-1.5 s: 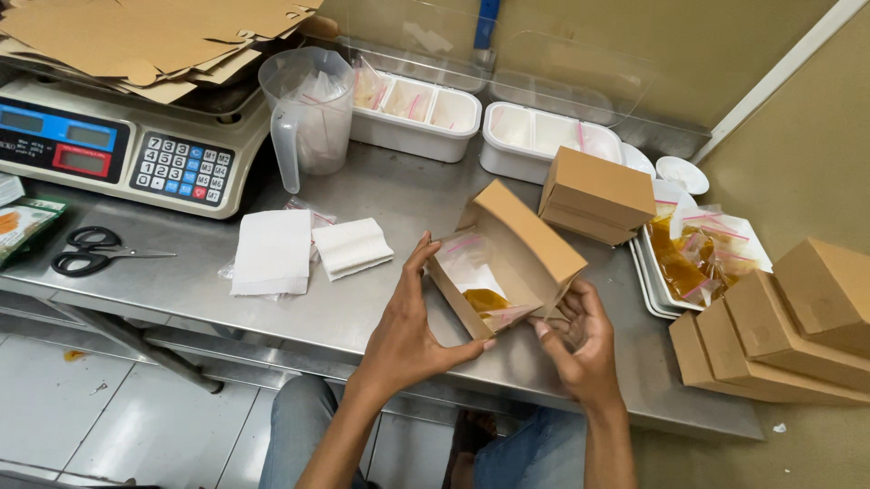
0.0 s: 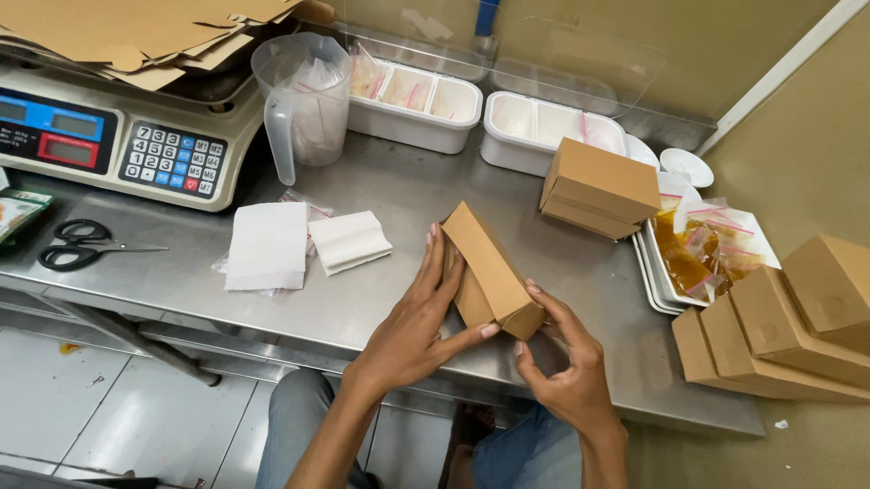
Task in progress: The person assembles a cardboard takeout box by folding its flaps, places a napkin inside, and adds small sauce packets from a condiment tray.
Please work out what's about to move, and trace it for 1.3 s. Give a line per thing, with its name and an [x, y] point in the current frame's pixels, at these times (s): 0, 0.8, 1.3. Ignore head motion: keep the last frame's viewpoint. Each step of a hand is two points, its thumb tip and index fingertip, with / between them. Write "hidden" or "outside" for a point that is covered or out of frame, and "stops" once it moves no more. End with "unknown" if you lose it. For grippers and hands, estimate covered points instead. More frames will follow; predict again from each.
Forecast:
left hand: [495, 330]/[461, 236] [493, 338]/[472, 255] [496, 350]/[470, 256]

